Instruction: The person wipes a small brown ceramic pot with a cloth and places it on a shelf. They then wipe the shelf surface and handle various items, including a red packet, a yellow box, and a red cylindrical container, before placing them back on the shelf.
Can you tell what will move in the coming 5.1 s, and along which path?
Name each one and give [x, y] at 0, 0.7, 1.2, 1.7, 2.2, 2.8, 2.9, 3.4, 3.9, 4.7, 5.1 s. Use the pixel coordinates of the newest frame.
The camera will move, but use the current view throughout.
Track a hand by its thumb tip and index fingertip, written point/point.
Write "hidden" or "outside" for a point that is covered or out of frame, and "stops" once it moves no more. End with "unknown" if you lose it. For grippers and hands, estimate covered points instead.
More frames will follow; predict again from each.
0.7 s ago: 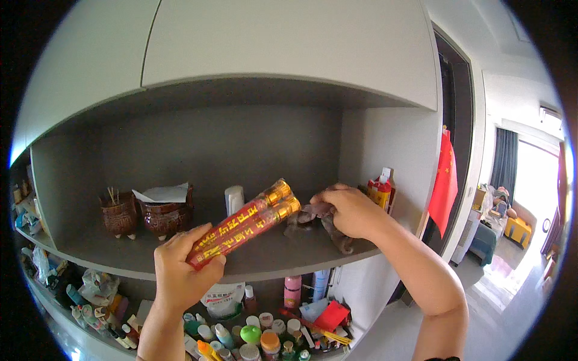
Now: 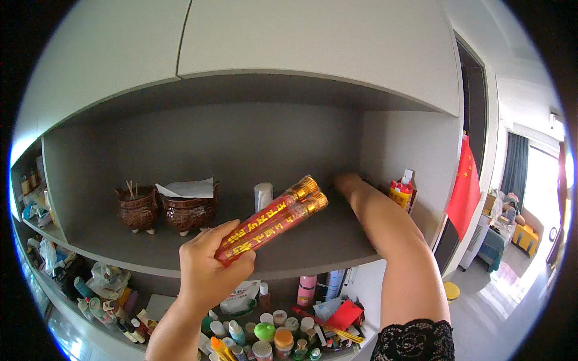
wrapped pair of red candles with gold bases: [271, 222] [289, 226] [280, 228] [339, 317] [351, 299] [368, 225] [363, 219] [363, 163] [348, 168] [345, 160] [341, 155]
gray-brown cleaning cloth: [339, 224] [336, 228] [332, 299] [386, 331] [441, 289] [365, 308] [366, 302] [372, 232] [379, 249] [361, 243] [332, 225]
left hand: [249, 255]/[234, 224] [260, 255]/[251, 225] [248, 262]/[237, 228] [306, 341]/[305, 312] [344, 336]/[338, 297] [355, 264]/[353, 249] [354, 250]/[352, 242] [359, 167]/[359, 174] [348, 177]/[346, 180] [344, 171]/[340, 173] [336, 167]/[331, 166]
right hand: [333, 179]/[336, 172] [363, 237]/[341, 229] [363, 273]/[342, 274] [367, 333]/[400, 308] [377, 291]/[385, 267] [358, 277]/[351, 264] [363, 273]/[356, 258] [368, 197]/[366, 200] [370, 215]/[363, 198] [351, 204]/[349, 190] [330, 199]/[332, 192]

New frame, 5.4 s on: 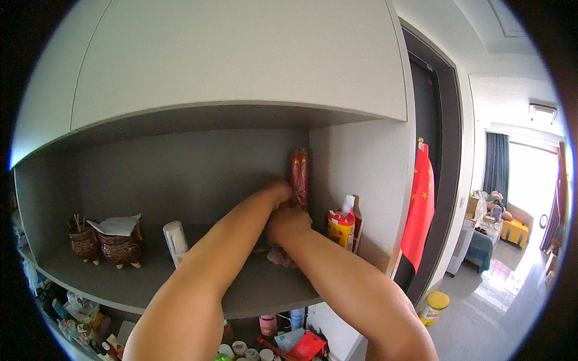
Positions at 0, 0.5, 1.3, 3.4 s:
wrapped pair of red candles with gold bases: [300, 182] [294, 183] [297, 186] [284, 212]
gray-brown cleaning cloth: [277, 254] [265, 249] [271, 253] [274, 249]
left hand: [293, 196]/[290, 194] [290, 195]/[288, 193] [289, 189]/[280, 189] [281, 221]/[291, 207]
right hand: [272, 223]/[277, 212] [280, 246]/[281, 236] [291, 248]/[296, 243] [294, 232]/[292, 224]

